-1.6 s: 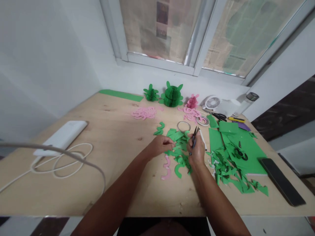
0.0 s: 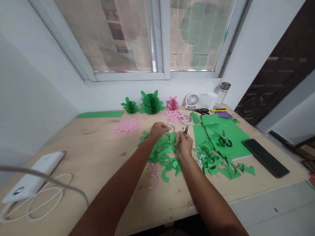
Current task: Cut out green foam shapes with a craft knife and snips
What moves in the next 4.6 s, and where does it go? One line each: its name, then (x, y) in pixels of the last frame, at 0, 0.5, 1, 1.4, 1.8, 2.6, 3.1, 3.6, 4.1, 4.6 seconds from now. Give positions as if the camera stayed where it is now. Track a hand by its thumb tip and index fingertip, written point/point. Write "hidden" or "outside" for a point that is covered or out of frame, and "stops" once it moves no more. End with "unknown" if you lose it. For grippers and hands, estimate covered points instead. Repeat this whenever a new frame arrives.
small metal snips: (186, 132) (175, 135) (176, 135) (174, 135) (168, 136) (168, 138) (159, 146) (162, 143) (167, 139) (171, 137)
curved green foam cutout: hidden (165, 139) (164, 145) (162, 139) (156, 143) (159, 142) (152, 147) (152, 145) (156, 141) (156, 138)
left hand: (170, 130)/(168, 132) (160, 145)/(161, 147) (156, 150)/(157, 146) (161, 147)/(160, 149) (149, 144)/(153, 143) (151, 149)/(156, 143) (151, 144)/(149, 149) (147, 143)/(145, 141) (150, 144)/(144, 142) (152, 145)/(147, 143)
right hand: (180, 132)/(181, 135) (171, 134)/(169, 138) (168, 136)/(171, 136) (167, 136)/(169, 136) (163, 138)/(164, 140) (159, 143)/(164, 140) (152, 155)/(152, 144) (154, 147)/(156, 141) (158, 142)/(162, 139) (162, 140)/(165, 137)

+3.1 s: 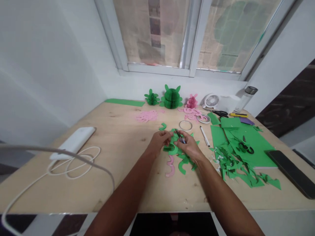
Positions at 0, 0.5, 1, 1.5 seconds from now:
small metal snips: (181, 137) (184, 134) (189, 132) (193, 131)
curved green foam cutout: (174, 136) (174, 134) (178, 132) (178, 129)
left hand: (174, 134)/(171, 138) (170, 132)/(167, 131) (173, 134)/(166, 131) (174, 134)/(170, 132)
right hand: (173, 144)/(174, 134) (177, 136)/(177, 132) (181, 133)/(183, 131) (185, 131)/(186, 130)

